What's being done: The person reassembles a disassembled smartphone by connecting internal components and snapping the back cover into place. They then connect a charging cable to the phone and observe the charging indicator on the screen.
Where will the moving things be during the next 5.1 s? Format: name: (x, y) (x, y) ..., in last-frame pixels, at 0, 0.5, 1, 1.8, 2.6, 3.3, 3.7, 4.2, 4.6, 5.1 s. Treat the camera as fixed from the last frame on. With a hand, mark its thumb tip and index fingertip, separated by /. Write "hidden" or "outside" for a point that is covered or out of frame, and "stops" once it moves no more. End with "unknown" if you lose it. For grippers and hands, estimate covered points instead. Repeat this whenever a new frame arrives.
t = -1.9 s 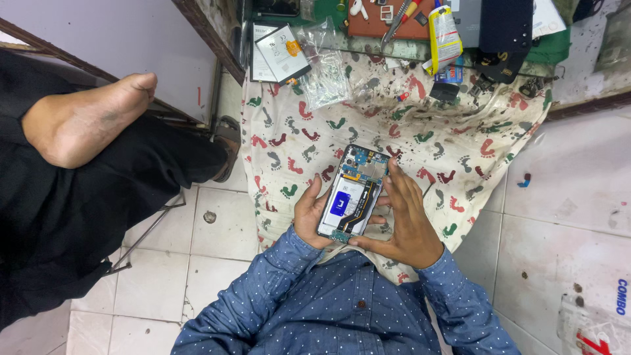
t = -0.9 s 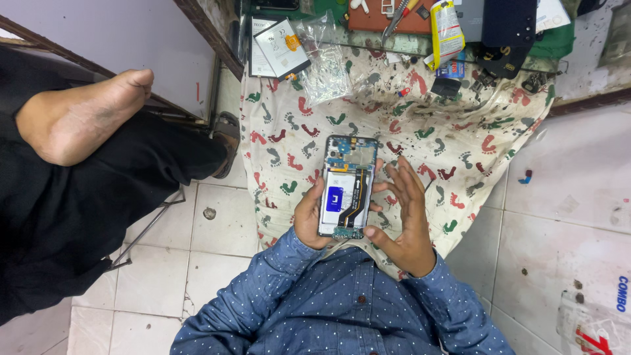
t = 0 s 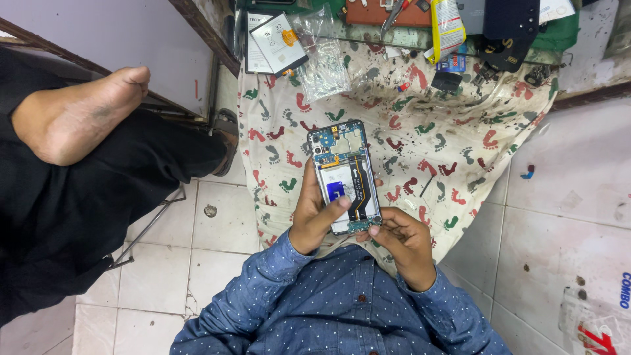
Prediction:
opened smartphone: (344, 177) (347, 188) (361, 203) (366, 214) (372, 220) (377, 226) (381, 232) (377, 227) stops
black flex ribbon cable: (360, 191) (363, 198) (375, 218) (380, 224) hidden hidden hidden hidden hidden hidden
left hand: (348, 196)/(338, 149) (358, 211)/(343, 167) (366, 219)/(358, 191) (369, 229)/(359, 201) (373, 234)/(364, 208) (377, 236)/(371, 214) (380, 241)/(375, 220) (378, 239)/(371, 214) stops
right hand: (374, 229)/(366, 218) (380, 232)/(376, 221) (392, 211)/(397, 186) (395, 216)/(399, 199) (397, 220)/(403, 203) (398, 224)/(404, 209) (401, 228)/(405, 219) (401, 227)/(404, 214) (400, 227)/(405, 214) (399, 226)/(404, 208)

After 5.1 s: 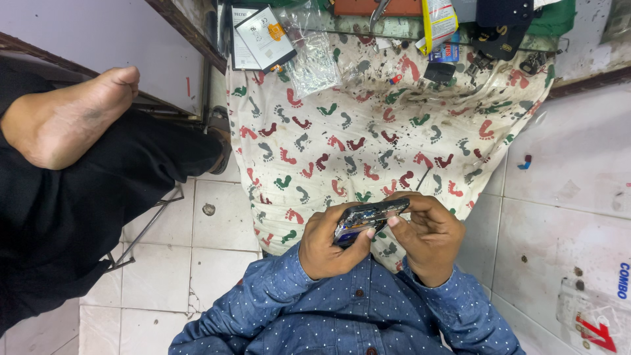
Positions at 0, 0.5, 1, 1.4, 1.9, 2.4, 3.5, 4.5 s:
opened smartphone: (369, 218) (370, 222) (371, 229) (376, 240) (374, 240) (364, 215) (343, 198) (313, 204)
black flex ribbon cable: hidden hidden hidden hidden hidden (376, 226) (362, 208) (337, 200)
left hand: (371, 232)/(362, 205) (370, 235)/(363, 212) (372, 238)/(365, 220) (374, 246)/(366, 229) (370, 246)/(362, 228) (366, 230)/(355, 202) (352, 205)/(335, 179) (326, 211)/(292, 197)
right hand: (393, 218)/(398, 200) (398, 221)/(396, 208) (396, 225)/(397, 213) (400, 235)/(400, 223) (398, 239)/(398, 223) (392, 218)/(399, 194) (391, 218)/(412, 226) (360, 208)/(374, 217)

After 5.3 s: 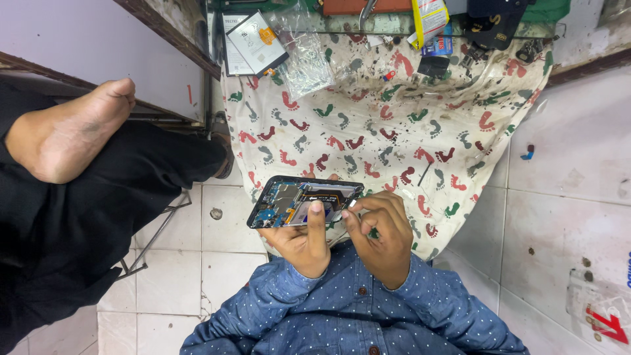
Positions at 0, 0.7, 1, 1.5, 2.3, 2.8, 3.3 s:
opened smartphone: (306, 202) (307, 207) (310, 207) (305, 189) (301, 188) (306, 172) (295, 189)
black flex ribbon cable: (328, 197) (331, 200) (332, 197) (328, 187) (326, 183) (360, 156) (364, 159)
left hand: (316, 206)/(277, 193) (320, 207)/(299, 198) (324, 207)/(299, 200) (317, 193)/(275, 176) (321, 189)/(279, 171) (313, 167)/(290, 149) (298, 175)/(290, 166)
right hand: (347, 210)/(366, 228) (349, 206)/(374, 214) (348, 205)/(371, 214) (340, 208)/(356, 183) (336, 197)/(340, 177) (368, 164)/(365, 157) (370, 51)/(369, 48)

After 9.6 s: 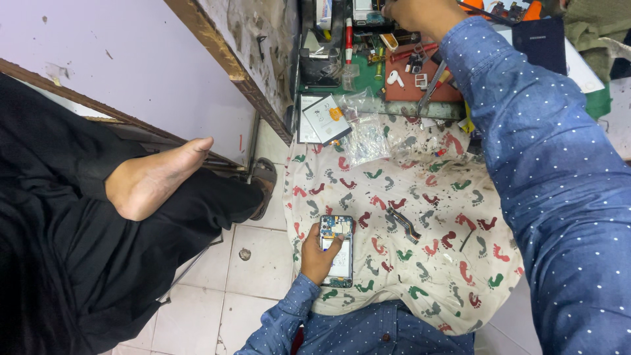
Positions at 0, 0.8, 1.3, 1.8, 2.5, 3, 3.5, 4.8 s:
opened smartphone: (337, 250) (338, 252) (338, 251) (336, 250) (371, 262) (368, 269) (365, 271) (370, 240)
black flex ribbon cable: hidden hidden hidden (424, 15) (388, 272) (385, 281) (383, 283) (383, 235)
left hand: (341, 238)/(335, 227) (341, 239)/(335, 227) (341, 238)/(335, 227) (339, 235)/(333, 225) (368, 264)/(357, 235) (375, 269)/(359, 250) (373, 269)/(357, 250) (325, 240)/(331, 223)
right hand: (384, 10)/(394, 5) (383, 6)/(394, 3) (382, 4)/(392, 3) outside (401, 309)/(387, 289) (397, 317)/(384, 296) (394, 320)/(381, 297) (404, 270)/(417, 233)

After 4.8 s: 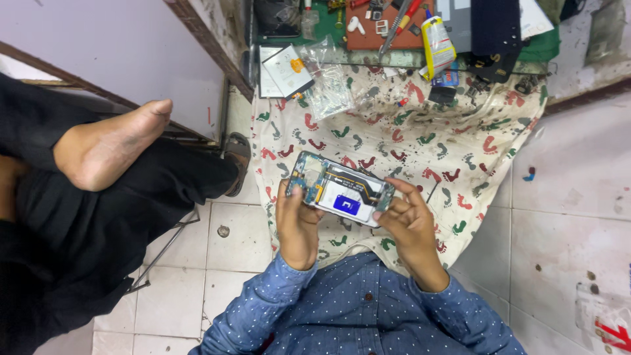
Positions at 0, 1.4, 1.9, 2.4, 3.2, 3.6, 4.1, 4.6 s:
opened smartphone: (340, 189) (380, 237) (387, 243) (390, 255) (392, 257) (391, 265) stops
left hand: (295, 190)/(301, 176) (382, 248)/(374, 228) (387, 254)/(376, 235) (384, 261)/(380, 242) (386, 265)/(380, 245) (385, 271)/(379, 250) (386, 268)/(381, 248) (389, 269)/(385, 250)
right hand: (376, 216)/(386, 180) (395, 239)/(400, 220) (400, 248)/(404, 228) (402, 263)/(410, 246) (402, 264)/(411, 248) (400, 267)/(411, 250) stops

